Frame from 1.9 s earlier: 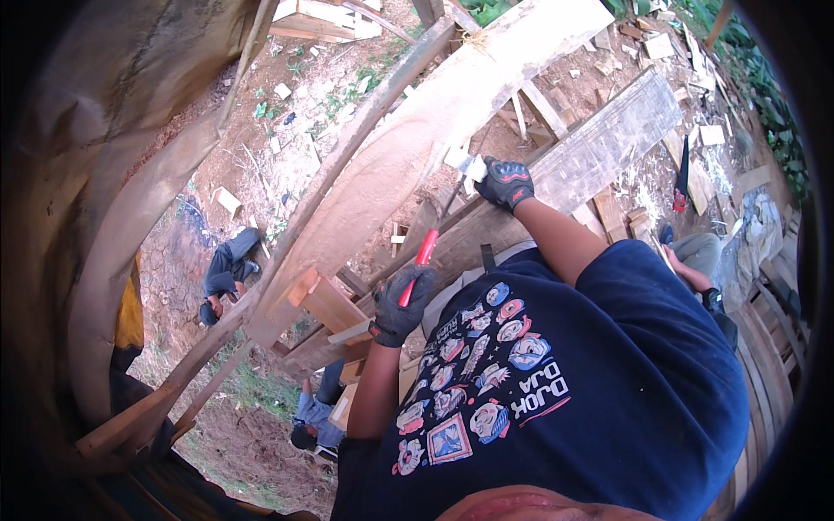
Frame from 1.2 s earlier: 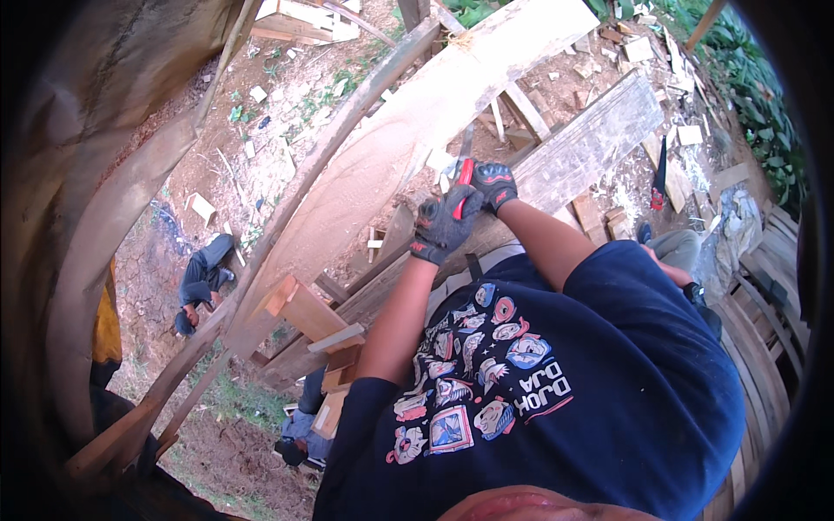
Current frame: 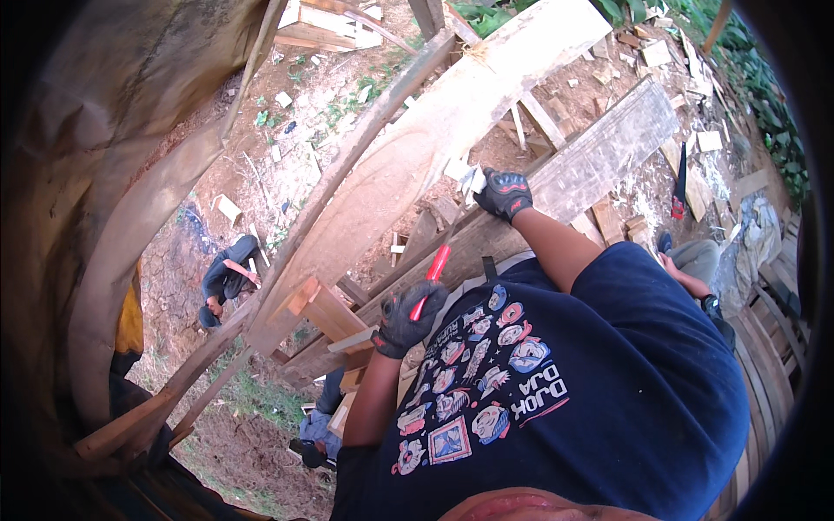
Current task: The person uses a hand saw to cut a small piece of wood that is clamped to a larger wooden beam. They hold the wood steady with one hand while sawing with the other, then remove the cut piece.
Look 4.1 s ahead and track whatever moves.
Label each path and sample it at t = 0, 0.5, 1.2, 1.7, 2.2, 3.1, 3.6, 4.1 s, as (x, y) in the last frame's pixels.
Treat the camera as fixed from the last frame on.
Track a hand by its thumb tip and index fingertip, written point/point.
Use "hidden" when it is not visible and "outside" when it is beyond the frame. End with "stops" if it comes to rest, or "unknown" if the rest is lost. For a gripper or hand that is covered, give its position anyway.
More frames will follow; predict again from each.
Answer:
red-handled hand saw: (448, 237) (481, 162) (437, 250) (478, 180) (472, 190) (483, 169) (466, 179) (481, 164)
pale wooden strip: (473, 177) (465, 173) (470, 176) (465, 173) (478, 162) (469, 175) (457, 184) (464, 173)
left hand: (444, 296)/(440, 288) (487, 194)/(482, 193) (431, 307)/(429, 299) (488, 220)/(483, 217) (484, 225)/(479, 217) (501, 212)/(497, 205) (477, 207)/(472, 204) (495, 197)/(486, 190)

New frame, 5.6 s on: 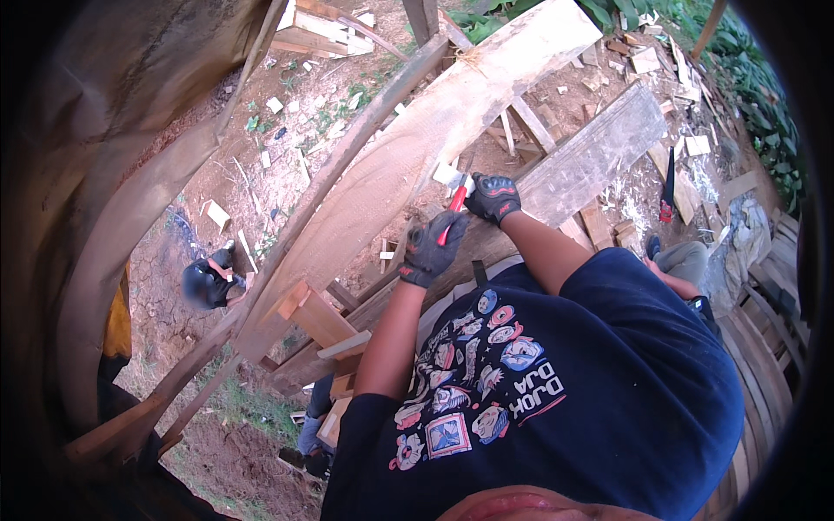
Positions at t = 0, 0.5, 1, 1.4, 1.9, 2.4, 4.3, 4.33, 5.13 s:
red-handled hand saw: (464, 186) (467, 169) (451, 219) (433, 255) (433, 268) (454, 220) (360, 405) (356, 413) (336, 324)
pale wooden strip: (457, 180) (453, 177) (461, 183) (458, 181) (461, 183) (462, 183) (418, 334) (414, 338) (344, 343)
left hand: (465, 222)/(463, 217) (473, 200)/(467, 197) (447, 270)/(446, 261) (430, 312)/(429, 302) (417, 320)/(420, 313) (460, 270)/(459, 264) (408, 424)/(389, 412) (408, 431)/(386, 422) (376, 314)/(361, 297)
right hand: (467, 194)/(477, 185) (466, 194)/(477, 181) (466, 192)/(475, 187) (467, 190)/(476, 184) (468, 193)/(475, 186) (469, 195)/(478, 186) (443, 339)/(420, 319) (440, 341)/(415, 322) (404, 357)/(367, 352)

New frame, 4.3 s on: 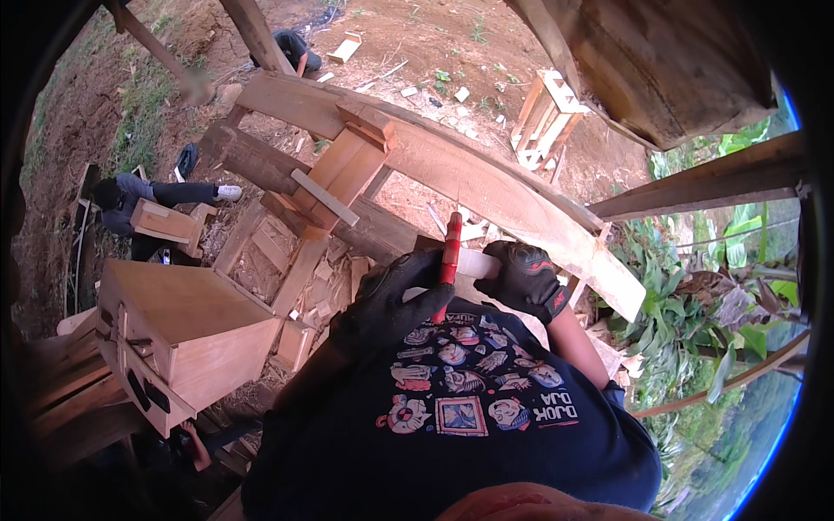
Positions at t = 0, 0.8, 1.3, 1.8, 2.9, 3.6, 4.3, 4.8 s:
red-handled hand saw: (456, 221) (442, 186) (435, 168) (454, 180) (471, 143) (597, 221) (505, 243) (480, 233)
pale wooden strip: (469, 262) (413, 197) (438, 195) (464, 217) (479, 234) (420, 221) (429, 220) (428, 224)
left hand: (441, 288)/(448, 259) (443, 223)/(448, 206) (446, 214)/(432, 199) (463, 239)/(453, 221) (472, 247)/(476, 213) (422, 245)/(405, 227) (432, 231)/(418, 223) (431, 235)/(416, 229)
right hand: (484, 284)/(488, 258) (445, 260)/(446, 222) (537, 218)/(489, 228) (498, 252)/(503, 236) (508, 250)/(549, 213) (624, 261)/(616, 261) (534, 284)/(543, 268) (510, 265)/(516, 247)

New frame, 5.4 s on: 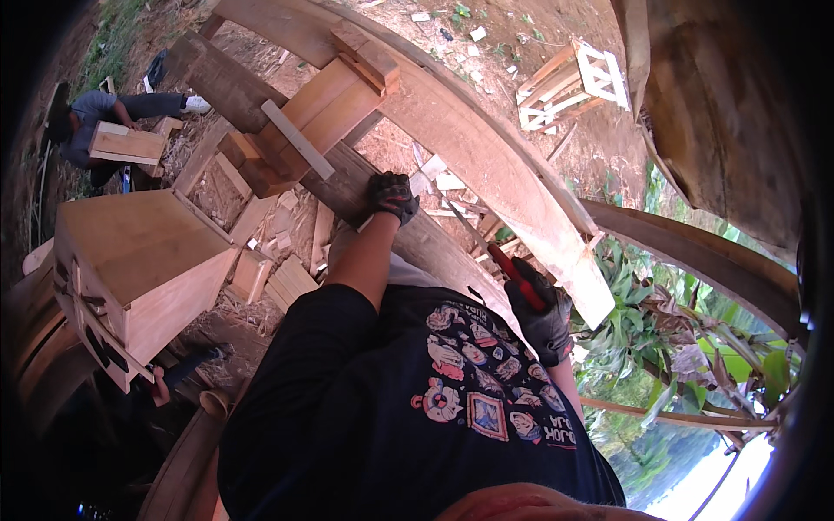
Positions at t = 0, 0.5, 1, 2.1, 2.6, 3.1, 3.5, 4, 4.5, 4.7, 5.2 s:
red-handled hand saw: (480, 237) (487, 228) (458, 204) (434, 158) (449, 181) (452, 191) (467, 207) (473, 226) (439, 189) (412, 151) (413, 152)
pale wooden strip: (416, 184) (417, 184) (417, 190) (420, 191) (435, 210) (411, 182) (414, 180) (415, 182) (414, 184) stops
left hand: (416, 196)/(402, 185) (417, 198)/(405, 181) (418, 202)/(406, 185) (423, 197)/(417, 183) (436, 226)/(427, 216) (409, 192)/(396, 183) (414, 190)/(399, 184) (415, 193)/(400, 182) (415, 195)/(401, 182) (416, 194)/(403, 185) (420, 196)/(408, 187)
right hand: (506, 288)/(519, 262) (517, 286)/(527, 257) (486, 245)/(489, 221) (435, 165)/(436, 161) (466, 206)/(471, 193) (477, 223)/(480, 203) (496, 248)/(500, 224) (506, 275)/(510, 252) (458, 218)/(459, 200) (420, 163)/(420, 153) (419, 166)/(423, 154)

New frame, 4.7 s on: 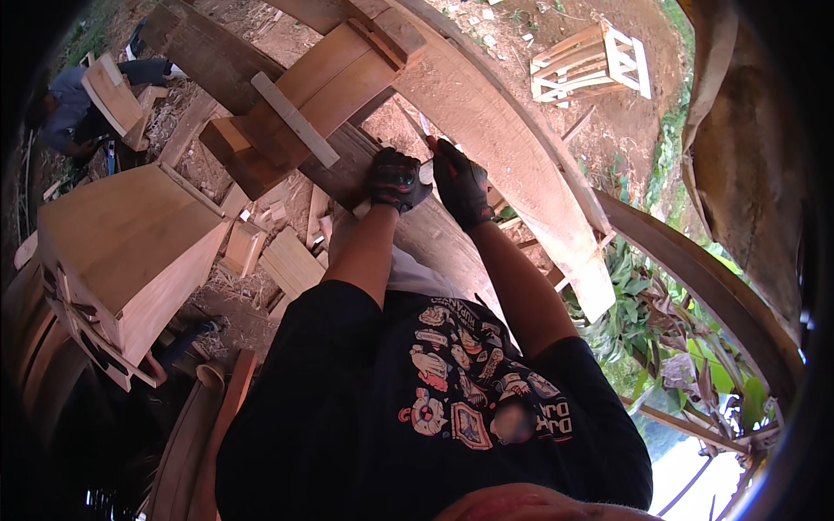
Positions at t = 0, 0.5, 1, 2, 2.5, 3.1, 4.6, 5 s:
red-handled hand saw: (430, 141) (429, 138) (450, 158) (507, 245) (515, 258) (512, 248) (470, 186) (515, 210)
pale wooden strip: (424, 173) (428, 176) (402, 202) (429, 183) (425, 153) (428, 160) stops
left hand: (428, 181)/(414, 171) (432, 184)/(419, 173) (428, 191)/(427, 179) (431, 208)/(409, 184) (431, 164)/(410, 155) (430, 172)/(414, 163) (430, 177)/(412, 165) (426, 169)/(408, 158)
right hand: (439, 156)/(438, 142) (436, 156)/(439, 140) (460, 170)/(462, 163) (532, 276)/(538, 252) (530, 314)/(546, 283) (535, 314)/(545, 280) (492, 203)/(496, 189) (541, 235)/(546, 222)

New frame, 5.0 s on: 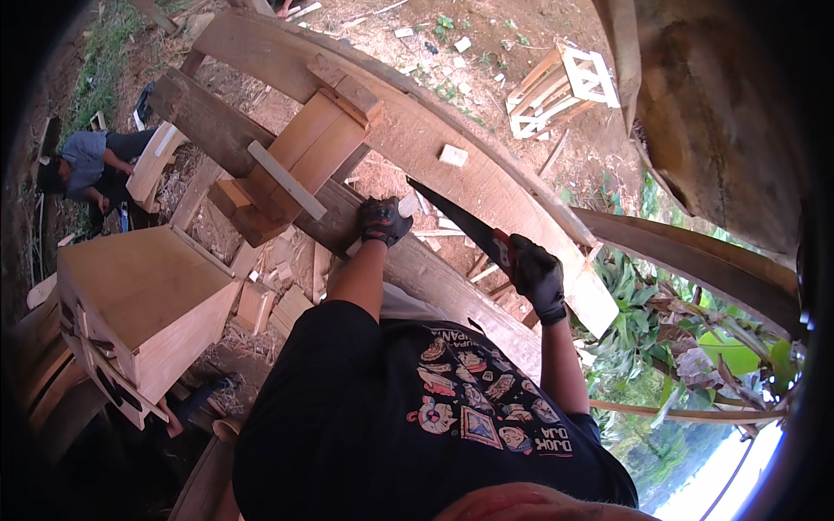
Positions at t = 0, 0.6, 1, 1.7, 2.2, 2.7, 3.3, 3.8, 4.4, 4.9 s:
red-handled hand saw: (483, 236) (510, 287) (502, 301) (530, 319) (506, 306) (493, 278) (500, 257) (480, 244) (483, 261) (489, 250)
pale wooden strip: (405, 207) (392, 208) (383, 212) (407, 202) (413, 209) (414, 209) (418, 210) stops
left hand: (409, 215)/(393, 206) (397, 225)/(379, 195) (376, 227)/(356, 199) (407, 218)/(390, 205) (412, 226)/(396, 208) (409, 228)/(399, 210) (415, 228)/(404, 215) stops
right hand: (511, 254)/(514, 241) (541, 322)/(537, 307) (526, 339)/(524, 320) (509, 372)/(542, 336) (509, 360)/(522, 321) (511, 332)/(511, 293) (538, 304)/(532, 282) (520, 288)/(509, 266) (525, 302)/(504, 275) (530, 297)/(518, 272)

